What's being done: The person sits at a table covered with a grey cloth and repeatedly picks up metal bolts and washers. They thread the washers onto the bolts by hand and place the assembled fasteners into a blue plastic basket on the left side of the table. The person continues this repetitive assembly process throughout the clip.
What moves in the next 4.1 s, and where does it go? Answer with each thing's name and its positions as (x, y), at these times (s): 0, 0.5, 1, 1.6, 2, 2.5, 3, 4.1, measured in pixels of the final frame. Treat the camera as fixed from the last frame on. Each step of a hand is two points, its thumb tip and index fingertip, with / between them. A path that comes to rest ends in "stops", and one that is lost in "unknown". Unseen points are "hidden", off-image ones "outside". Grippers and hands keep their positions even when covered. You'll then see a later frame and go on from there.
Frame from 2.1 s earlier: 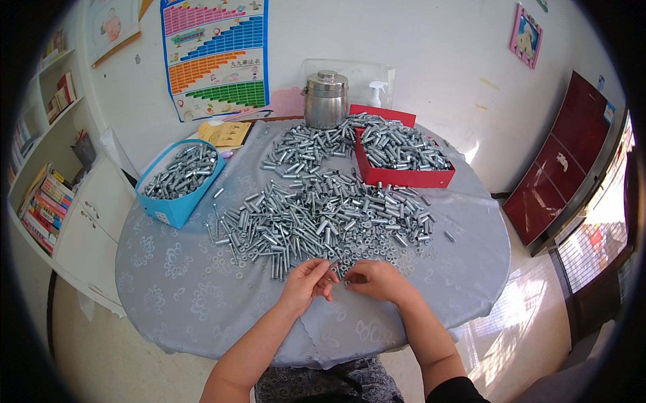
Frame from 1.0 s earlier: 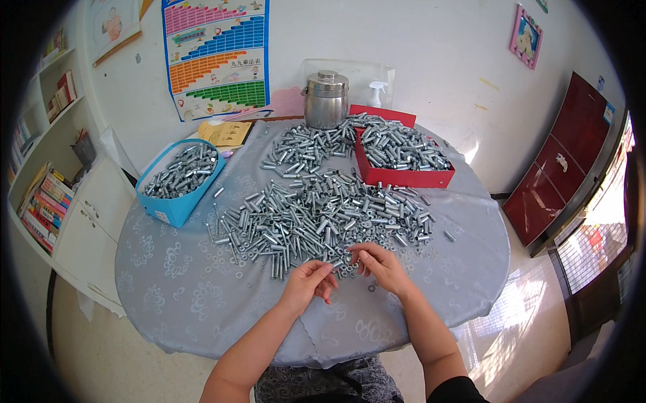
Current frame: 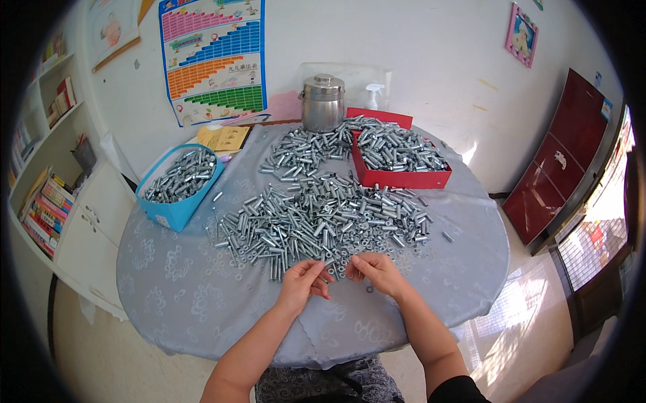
silver bolt with sleeve: (329, 262) (283, 240) hidden hidden hidden hidden hidden hidden
silver threaded bolt: hidden hidden hidden hidden hidden (311, 267) (309, 259) (326, 268)
metal sleeve tube: hidden hidden hidden hidden hidden (363, 247) (349, 252) (335, 268)
left hand: (319, 263)/(325, 268) (276, 241)/(285, 249) (190, 175)/(185, 170) (262, 244)/(267, 237) (275, 254)/(278, 244) (308, 274)/(309, 270) (312, 260)/(311, 252) (321, 265)/(330, 262)
right hand: (354, 259)/(347, 268) (395, 244)/(397, 236) (381, 242)/(384, 231) (372, 245)/(374, 232) (369, 248)/(370, 234) (366, 246)/(366, 230) (352, 262)/(349, 238) (343, 272)/(344, 261)

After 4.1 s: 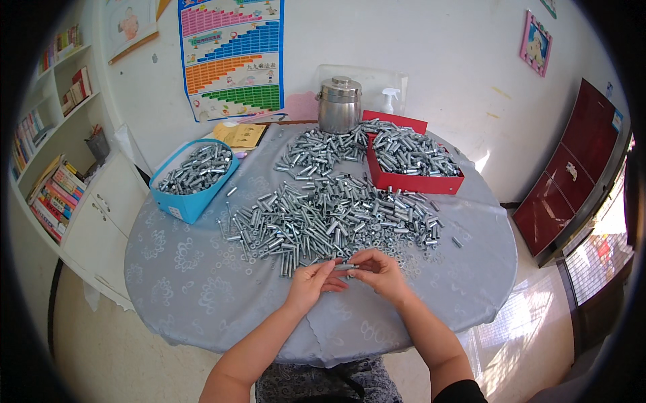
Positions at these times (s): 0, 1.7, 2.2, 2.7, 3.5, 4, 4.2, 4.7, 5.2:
small metal washer: hidden hidden hidden (373, 270) (359, 269) (358, 269) (353, 271) hidden hidden
small hex nut: hidden hidden hidden hidden hidden hidden hidden (358, 278) (359, 261)
right hand: (353, 271)/(355, 261) (377, 267)/(381, 263) (378, 269)/(381, 265) (377, 271)/(375, 265) (364, 273)/(359, 259) (361, 271)/(362, 264) (357, 275)/(356, 269) (359, 281)/(368, 272) (362, 266)/(361, 256)

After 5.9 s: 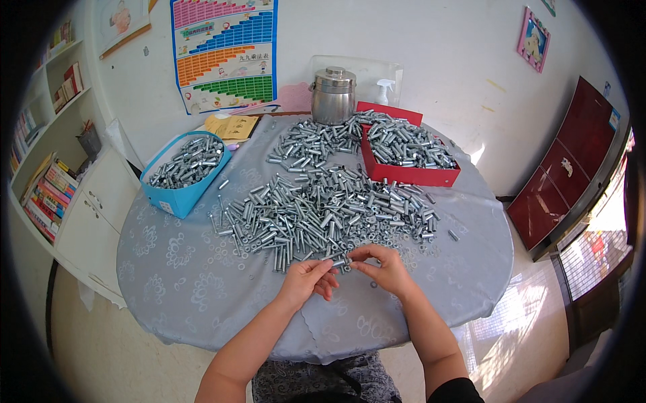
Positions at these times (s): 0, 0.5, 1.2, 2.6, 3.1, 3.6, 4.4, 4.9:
small hex nut: (348, 260) (349, 262) (336, 255) hidden hidden hidden hidden hidden
silver threaded bolt: hidden hidden hidden hidden (292, 248) (302, 235) (315, 251) (318, 260)
metal sleeve tube: hidden hidden hidden hidden hidden (402, 222) (341, 253) (336, 257)
left hand: (329, 262)/(336, 274) (328, 261)/(335, 274) (321, 255)/(330, 267) (281, 247)/(276, 243) (296, 251)/(287, 250) (309, 240)/(311, 240) (322, 254)/(326, 250) (307, 242)/(332, 250)
right hand: (354, 265)/(353, 257) (352, 263)/(351, 258) (359, 255)/(350, 258) (386, 229)/(377, 228) (419, 219)/(419, 212) (400, 227)/(403, 220) (349, 260)/(348, 250) (344, 264)/(343, 253)

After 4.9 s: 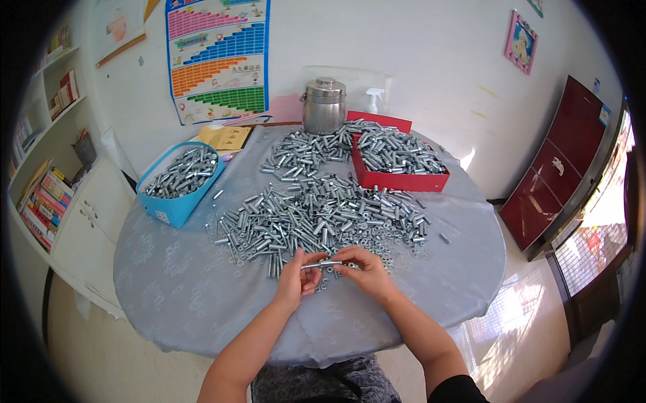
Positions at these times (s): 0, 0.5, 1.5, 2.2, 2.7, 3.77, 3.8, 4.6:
silver threaded bolt: (312, 266) (323, 269) (329, 271) (322, 270) (323, 272) (328, 274) (328, 274) (322, 270)
small metal washer: hidden hidden hidden hidden (380, 276) (340, 271) (340, 271) hidden
left hand: (301, 248)/(326, 256) (317, 258)/(323, 272) (322, 260)/(327, 277) (316, 258)/(325, 276) (318, 258)/(325, 276) (324, 262)/(328, 281) (324, 263)/(329, 282) (317, 257)/(323, 278)
right hand: (337, 269)/(336, 259) (355, 254)/(356, 244) (345, 267)/(347, 263) (358, 259)/(356, 249) (383, 278)/(388, 273) (343, 271)/(342, 269) (343, 270)/(342, 268) (378, 286)/(379, 277)

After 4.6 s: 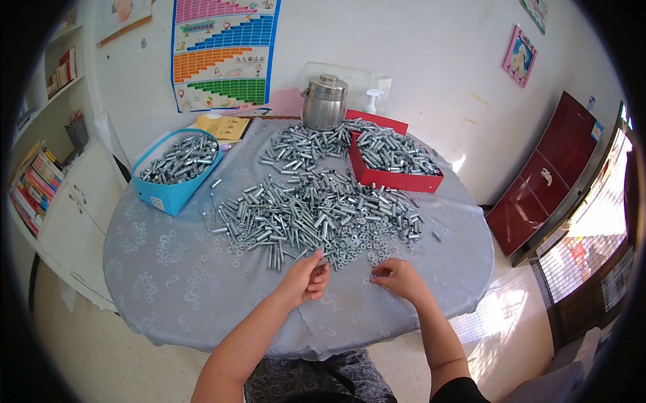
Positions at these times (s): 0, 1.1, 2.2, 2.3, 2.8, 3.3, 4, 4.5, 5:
silver threaded bolt: (323, 262) (319, 259) (321, 259) (321, 259) (317, 257) (317, 255) (216, 194) hidden hidden
metal sleeve tube: (323, 262) (318, 259) (320, 259) (320, 259) (316, 257) (315, 255) (216, 194) hidden hidden
small hex nut: (372, 277) (327, 256) (330, 257) (331, 257) (327, 255) (328, 252) hidden hidden hidden
left hand: (318, 249)/(324, 270) (312, 248)/(316, 269) (310, 247)/(315, 268) (310, 247)/(315, 269) (307, 245)/(312, 266) (303, 243)/(310, 264) (217, 190)/(225, 197) (268, 221)/(266, 219) (302, 255)/(297, 252)
right hand: (375, 280)/(376, 272) (329, 254)/(333, 259) (330, 258)/(331, 258) (331, 256)/(332, 258) (336, 251)/(329, 256) (337, 252)/(325, 254) (355, 234)/(343, 233) (368, 226)/(358, 222) (425, 215)/(426, 207)

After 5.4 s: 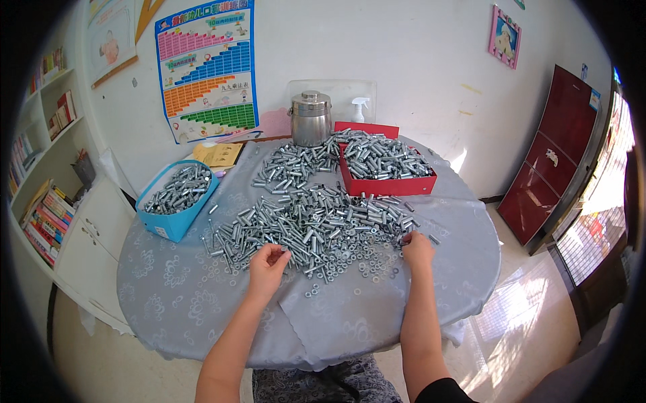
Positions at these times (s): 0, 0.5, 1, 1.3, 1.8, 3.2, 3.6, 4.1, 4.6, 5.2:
silver threaded bolt: (282, 252) (301, 264) (311, 266) (314, 269) (313, 268) (316, 270) (313, 267) (313, 267) (314, 270) (307, 267)
metal sleeve tube: (404, 242) (365, 230) (331, 257) (323, 266) (315, 267) (316, 270) (313, 267) (313, 267) (314, 270) (307, 267)
small metal washer: hidden hidden hidden hidden hidden hidden hidden (334, 256) (323, 258) (315, 267)
left hand: (288, 253)/(284, 253) (297, 265)/(297, 262) (303, 267)/(305, 264) (307, 267)/(316, 264) (306, 268)/(313, 266) (307, 270)/(315, 275) (302, 266)/(312, 272) (302, 266)/(311, 273) (305, 269)/(313, 274) (297, 264)/(308, 269)
right hand: (409, 246)/(406, 240) (368, 235)/(367, 224) (336, 260)/(336, 251) (327, 269)/(328, 261) (361, 278)/(362, 269) (327, 266)/(323, 260) (340, 265)/(334, 260) (336, 258)/(336, 254) (326, 259)/(325, 259) (320, 278)/(316, 268)

